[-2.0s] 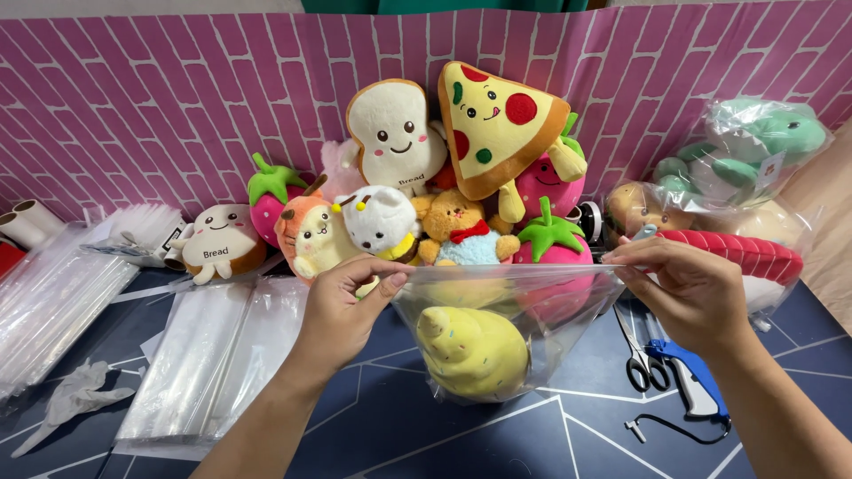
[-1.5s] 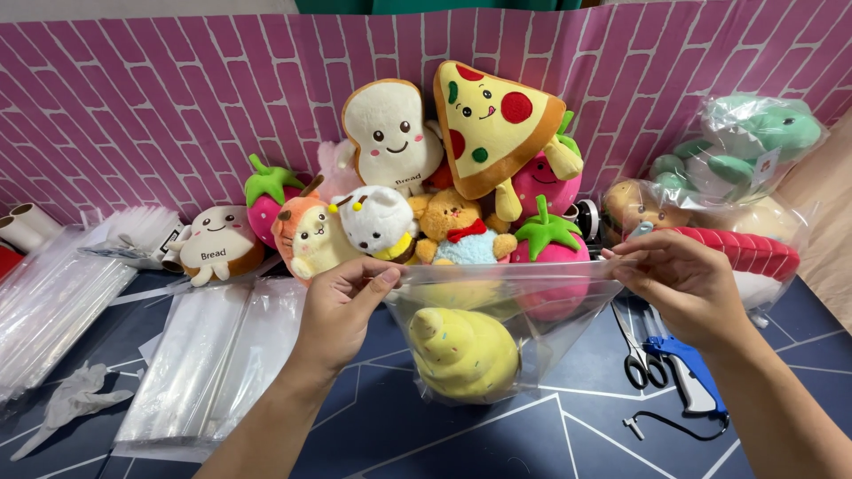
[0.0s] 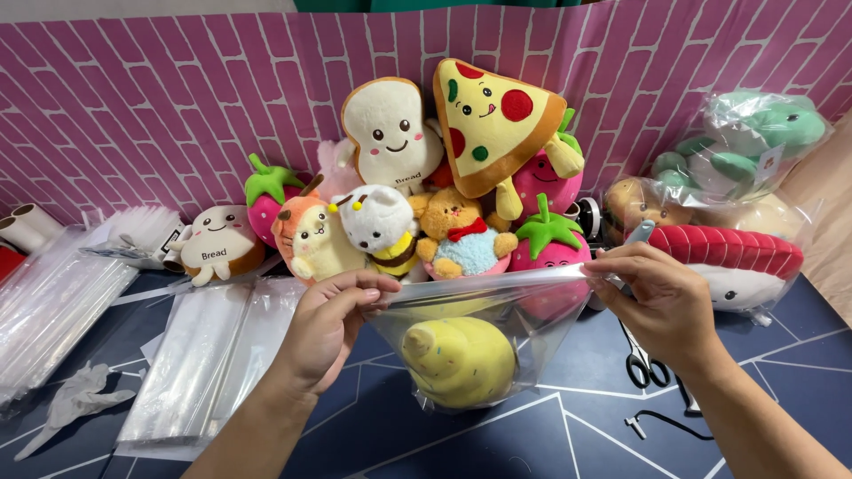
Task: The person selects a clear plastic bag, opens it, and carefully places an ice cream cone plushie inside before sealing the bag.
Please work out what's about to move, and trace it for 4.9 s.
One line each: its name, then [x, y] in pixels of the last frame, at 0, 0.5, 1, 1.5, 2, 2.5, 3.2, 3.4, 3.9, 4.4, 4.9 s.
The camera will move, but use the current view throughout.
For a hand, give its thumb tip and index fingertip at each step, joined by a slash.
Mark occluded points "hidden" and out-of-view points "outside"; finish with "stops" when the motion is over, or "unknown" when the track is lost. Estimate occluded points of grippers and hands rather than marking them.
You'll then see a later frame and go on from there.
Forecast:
clear plastic bag with ice cream cone plushie: [466, 350] [467, 349] [474, 349] [473, 346] [471, 333] [475, 322] [474, 323] [474, 322] [474, 323] [467, 313] [470, 333]
left hand: [374, 294]/[397, 284] [385, 298]/[394, 276] [382, 316]/[398, 279] [383, 291]/[396, 281] [385, 266]/[396, 258] [390, 260]/[402, 246] [382, 265]/[402, 263] [396, 280]/[403, 264] [405, 277]/[409, 268] [393, 257]/[398, 252] [385, 269]/[391, 262]
right hand: [590, 286]/[587, 266] [590, 286]/[586, 267] [597, 282]/[593, 266] [596, 280]/[593, 264] [589, 258]/[587, 251] [608, 262]/[616, 240] [609, 253]/[586, 249] [593, 276]/[581, 246] [585, 269]/[575, 254] [582, 260]/[578, 256] [601, 269]/[595, 257]

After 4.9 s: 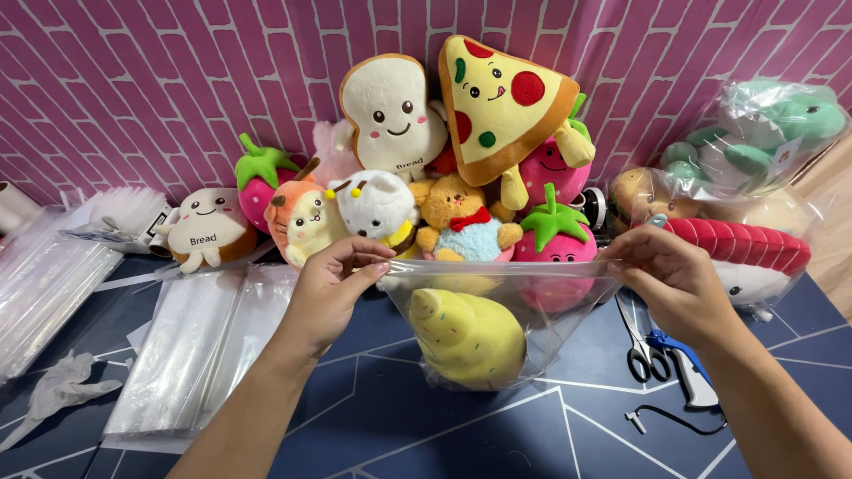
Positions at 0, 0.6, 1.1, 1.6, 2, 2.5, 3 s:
clear plastic bag with ice cream cone plushie: [475, 331] [481, 338] [482, 336] [474, 326] [469, 313] [462, 305] [472, 376]
left hand: [387, 263]/[393, 256] [386, 279]/[409, 284] [406, 293]/[417, 279] [399, 268]/[404, 270] [397, 255]/[406, 250] [385, 269]/[391, 244] [403, 475]/[413, 468]
right hand: [614, 267]/[608, 254] [610, 276]/[586, 262] [592, 291]/[578, 272] [590, 277]/[584, 274] [584, 263]/[578, 265] [586, 264]/[585, 261] [585, 447]/[571, 442]

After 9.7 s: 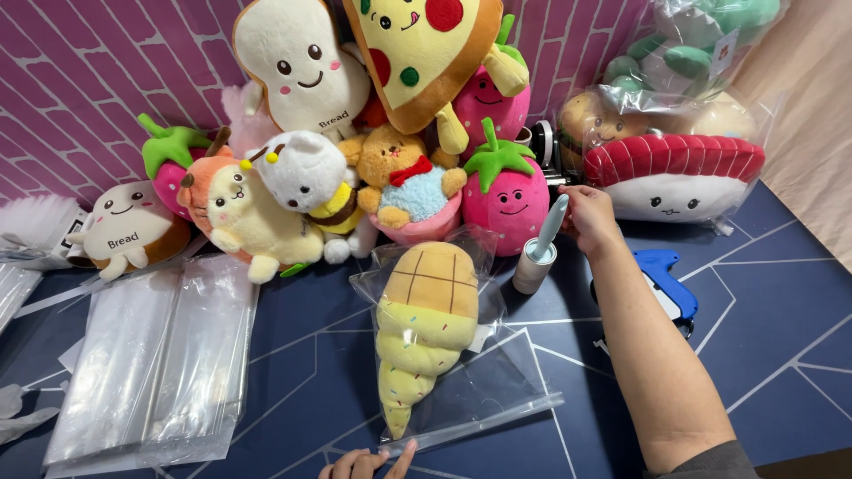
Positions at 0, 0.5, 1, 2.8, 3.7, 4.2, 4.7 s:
small piece of clear tape: hidden hidden hidden hidden hidden [584, 215] [563, 363]
left hand: [407, 442]/[386, 462] [401, 446]/[395, 451] outside/[409, 441] unknown
right hand: [562, 187]/[557, 191] [554, 189]/[555, 193] [558, 190]/[558, 195] [561, 191]/[568, 192] [559, 213]/[554, 212] [596, 211]/[586, 218] [570, 359]/[564, 368]

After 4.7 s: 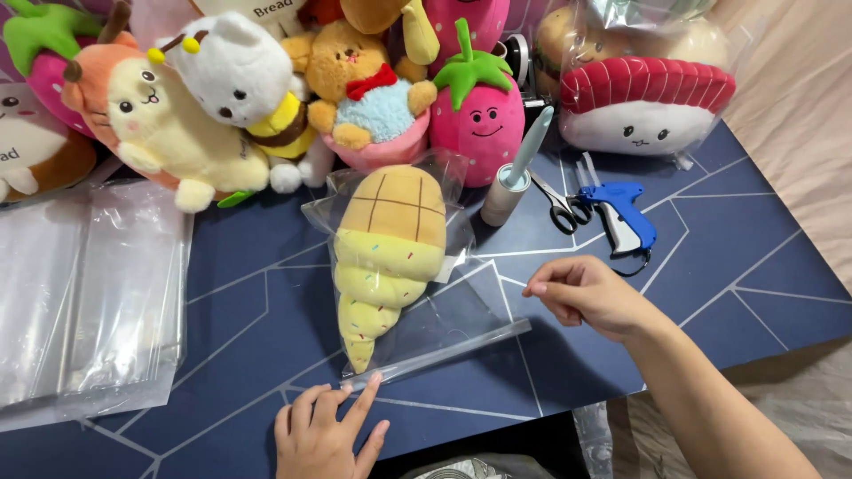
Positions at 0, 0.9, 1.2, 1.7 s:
small piece of clear tape: [526, 293] [507, 323] [506, 326] [498, 324]
right hand: [534, 288]/[527, 298] [513, 317]/[508, 332] [508, 322]/[505, 334] [503, 330]/[512, 323]

